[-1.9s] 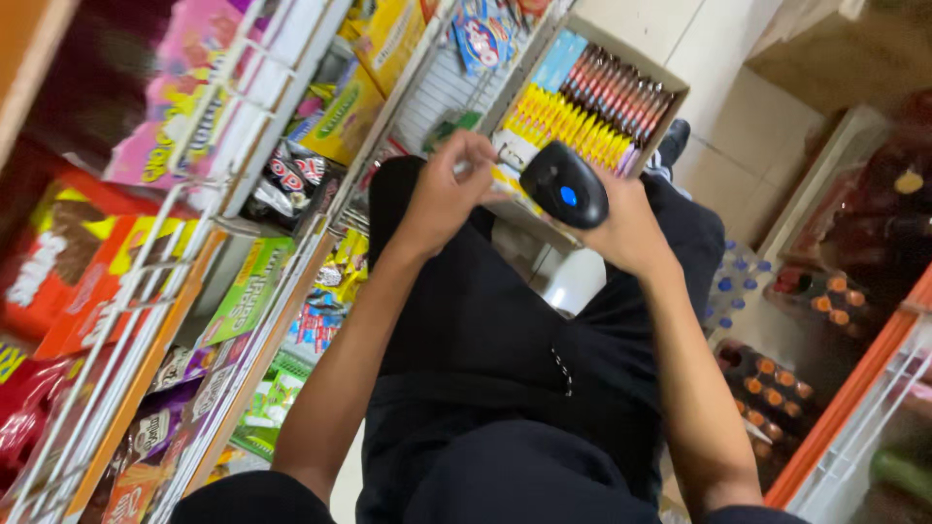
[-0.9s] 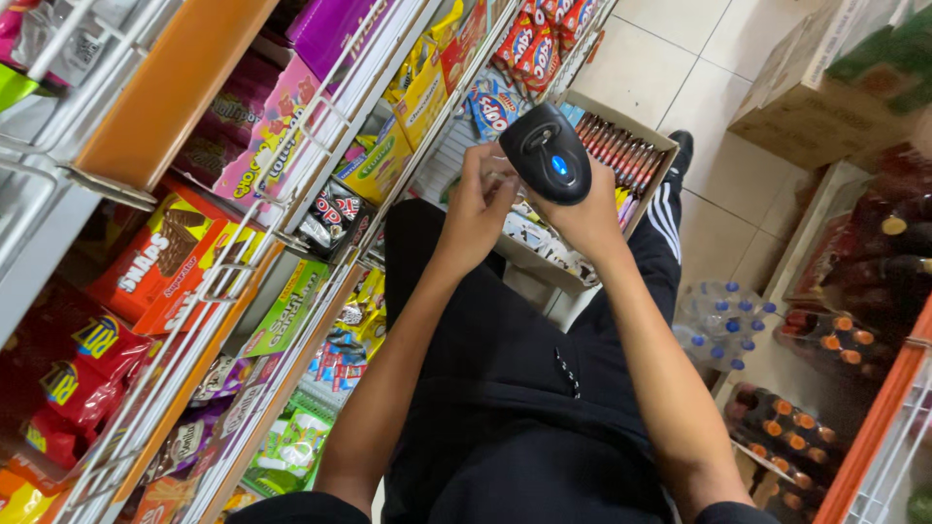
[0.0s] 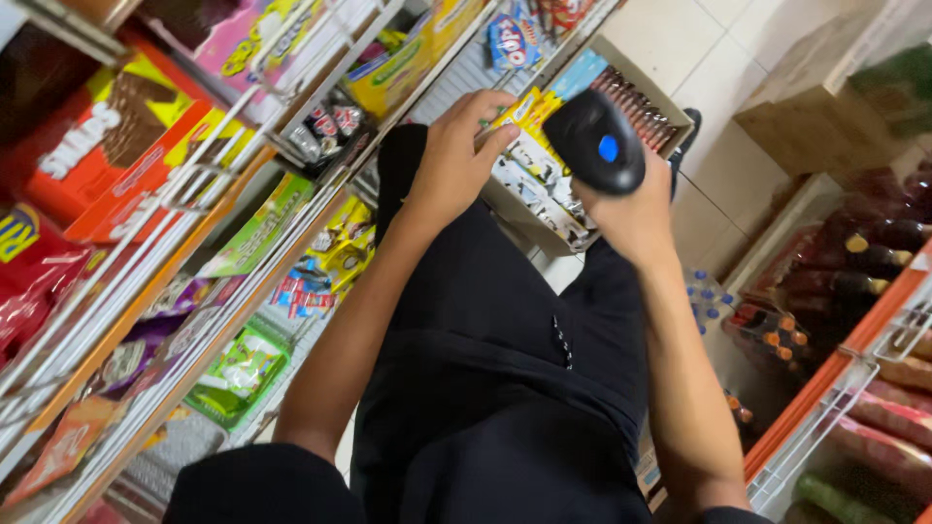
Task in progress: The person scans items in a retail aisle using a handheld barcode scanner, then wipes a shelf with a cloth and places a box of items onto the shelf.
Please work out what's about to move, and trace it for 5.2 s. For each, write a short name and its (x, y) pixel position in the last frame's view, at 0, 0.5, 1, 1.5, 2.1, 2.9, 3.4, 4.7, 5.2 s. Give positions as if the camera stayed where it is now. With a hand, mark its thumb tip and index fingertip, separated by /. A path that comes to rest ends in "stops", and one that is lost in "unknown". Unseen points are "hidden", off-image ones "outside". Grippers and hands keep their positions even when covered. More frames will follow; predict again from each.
black handheld barcode scanner: (596, 143) (574, 177) (552, 200) (569, 119) (516, 83) (457, 93) (454, 98) (472, 108) (475, 96)
small yellow snack packet: (510, 114) (503, 124) (494, 132) (503, 154) outside outside outside outside outside
left hand: (515, 132)/(509, 97) (499, 141)/(503, 110) (491, 154)/(487, 122) (502, 173)/(502, 140) outside outside outside outside (481, 3)/outside
right hand: (576, 180)/(593, 145) (561, 205)/(581, 184) (544, 229)/(561, 206) (522, 150)/(534, 143) (515, 124)/(523, 52) (483, 104)/(447, 59) (473, 109)/(450, 68) (495, 120)/(466, 70) (493, 106)/(472, 57)

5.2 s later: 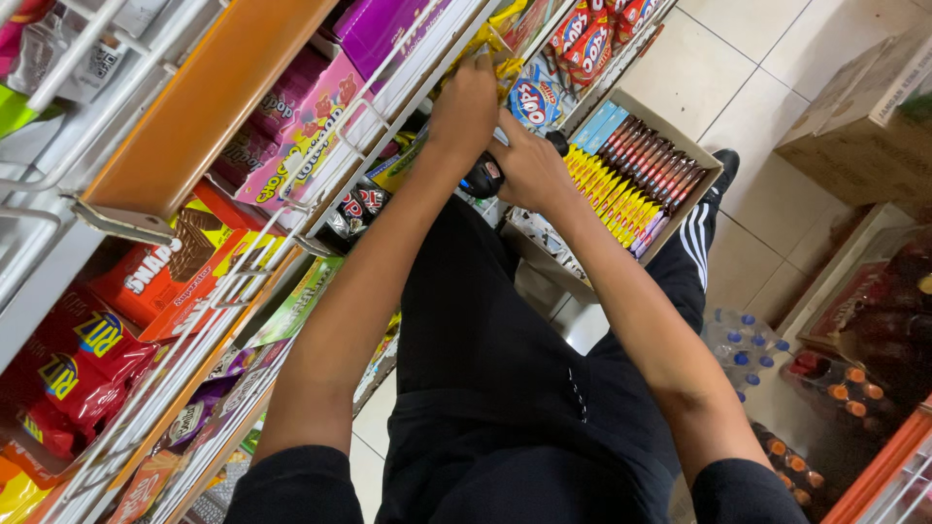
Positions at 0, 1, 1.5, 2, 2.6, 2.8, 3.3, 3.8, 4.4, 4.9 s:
black handheld barcode scanner: (484, 173) (473, 171) (480, 187) (588, 199) (675, 202) (683, 226) (659, 290) (650, 287) (636, 264) (610, 271)
open cardboard box of snacks: (617, 189) (617, 189) (617, 189) (617, 189) (617, 189) (617, 189) (617, 189) (593, 217) (598, 212) (581, 221)
left hand: (485, 90)/(481, 70) (494, 75)/(498, 65) (479, 84)/(482, 67) (538, 165)/(540, 153) (585, 215)/(586, 217) (592, 232)/(586, 234) (555, 278)/(557, 267) (555, 255)/(560, 246) (544, 282)/(547, 267) (536, 301)/(532, 293)
right hand: (500, 180)/(478, 141) (485, 168)/(472, 138) (498, 190)/(490, 163) (566, 221)/(596, 197) (648, 214)/(674, 195) (658, 233)/(677, 216) (639, 292)/(643, 294) (632, 294)/(639, 292) (635, 273)/(646, 265) (617, 283)/(623, 271)

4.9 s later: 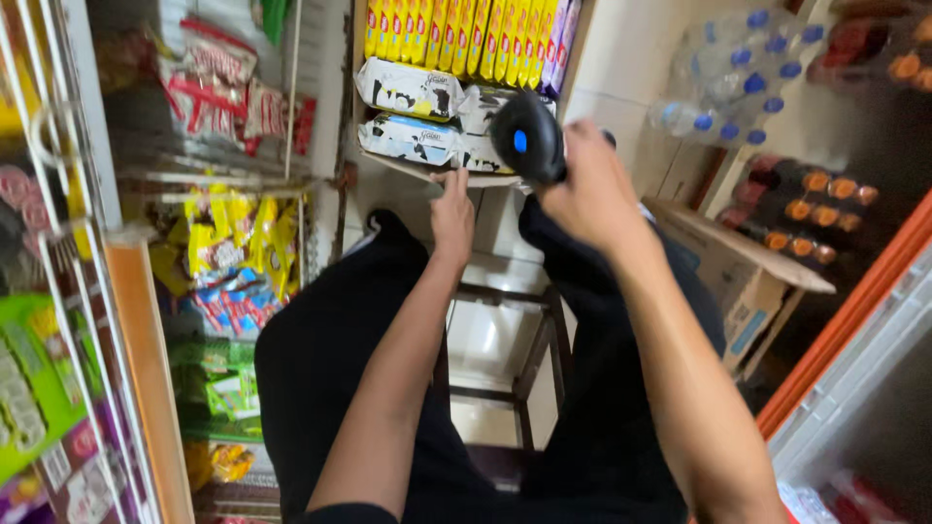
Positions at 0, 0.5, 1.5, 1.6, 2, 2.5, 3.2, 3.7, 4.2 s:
black handheld barcode scanner: (529, 138) (534, 118) (475, 96) (459, 97) (417, 136) (474, 147) (474, 147) (474, 147) hidden
open cardboard box of snacks: (466, 51) (470, 99) stops
white and black snack pack: (488, 111) (488, 111) (367, 237) (336, 249) (264, 408) hidden hidden hidden hidden
left hand: (453, 205)/(445, 195) (465, 177)/(468, 140) (401, 202)/(395, 174) (372, 208)/(374, 181) (330, 305)/(333, 277) outside unknown
right hand: (536, 175)/(540, 148) (538, 168)/(556, 135) (467, 159)/(477, 124) (456, 161)/(466, 130) (426, 162)/(411, 106) outside unknown

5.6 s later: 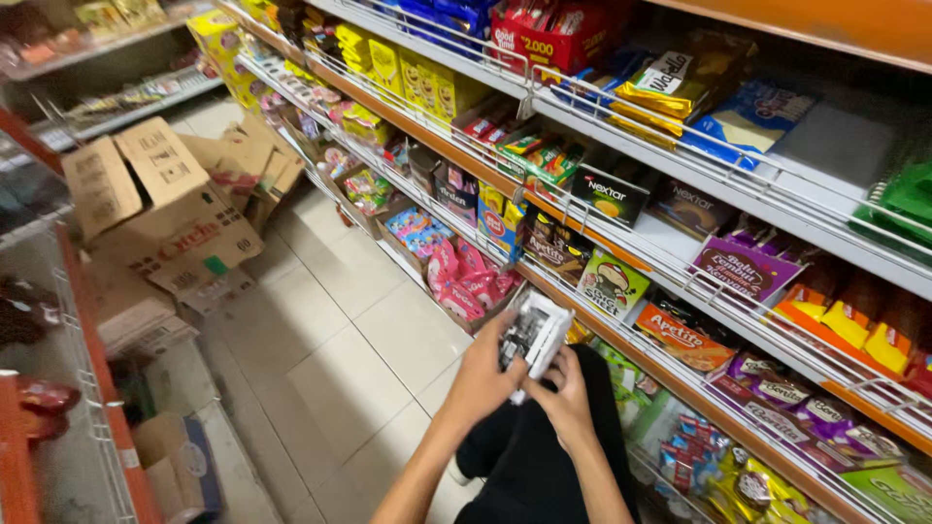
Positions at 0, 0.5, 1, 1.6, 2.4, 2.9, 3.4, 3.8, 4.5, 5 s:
white and black snack pack: (533, 338) (465, 304) (465, 255) (482, 250) (455, 263) (497, 257) (523, 331) (652, 439) outside outside
white checkered cloth: hidden hidden hidden hidden (538, 69) (567, 126) (693, 329) outside hidden hidden
left hand: (523, 362)/(512, 311) (459, 328)/(446, 295) (487, 262)/(468, 252) (509, 262)/(475, 256) (472, 263)/(451, 268) (505, 260)/(493, 259) (530, 331)/(525, 331) (655, 443)/(654, 444) outside outside
right hand: (521, 380)/(547, 341) (481, 313)/(476, 296) (480, 262)/(471, 252) (505, 250)/(486, 244) (532, 172)/(519, 175) (567, 169)/(572, 168) (741, 371)/(742, 371) outside unknown

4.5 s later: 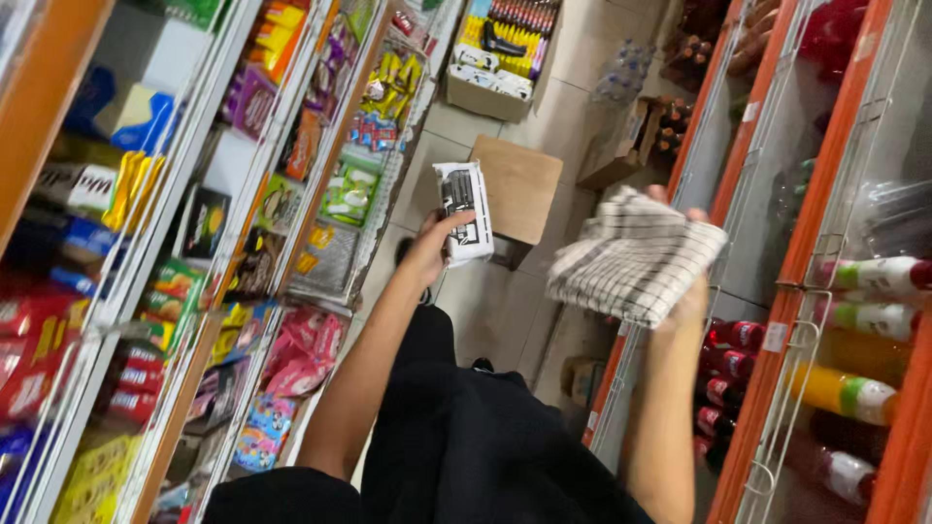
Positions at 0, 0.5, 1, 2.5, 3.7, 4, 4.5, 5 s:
white and black snack pack: (465, 211) (500, 145) (492, 90) outside (129, 9) (108, 28) (88, 43) (119, 26)
white checkered cloth: (635, 258) (592, 142) (563, 73) outside outside outside outside outside
left hand: (468, 215)/(467, 209) (510, 146)/(506, 127) (499, 95)/(497, 91) outside (209, 16)/outside (170, 18)/outside (132, 35)/outside (156, 21)/outside
right hand: (685, 234)/(683, 225) (583, 137)/(569, 127) (586, 88)/(556, 85) outside outside outside outside outside

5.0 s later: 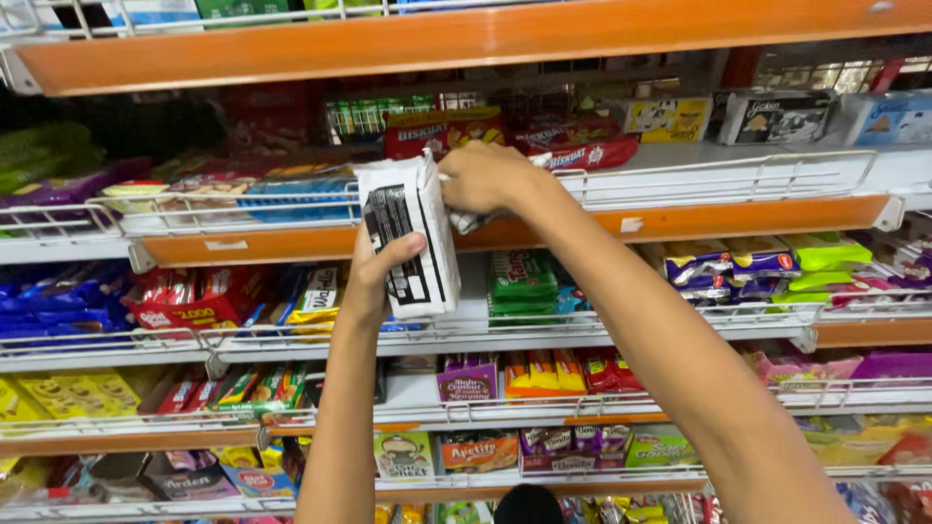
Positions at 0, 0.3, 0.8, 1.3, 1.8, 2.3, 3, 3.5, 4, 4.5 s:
white and black snack pack: (409, 237) (411, 222) (539, 159) (635, 125) (702, 134) (702, 113) (702, 89) (685, 123) (670, 146) (658, 150)
white checkered cloth: (472, 215) (533, 175) (744, 118) (770, 93) (841, 108) (828, 110) (802, 141) (795, 162) (848, 168) outside
left hand: (413, 243)/(401, 192) (417, 230)/(428, 201) (553, 151)/(550, 114) (659, 102)/(663, 103) (731, 111)/(715, 93) (718, 89)/(725, 75) (722, 29)/(735, 62) (698, 69)/(713, 92) (681, 93)/(695, 126) (672, 102)/(680, 128)
right hand: (433, 188)/(447, 197) (514, 166)/(534, 168) (718, 97)/(744, 95) (749, 50)/(788, 65) (796, 85)/(834, 94) (768, 93)/(782, 81) (809, 129)/(777, 123) (778, 158)/(762, 145) (838, 164)/(841, 158) outside

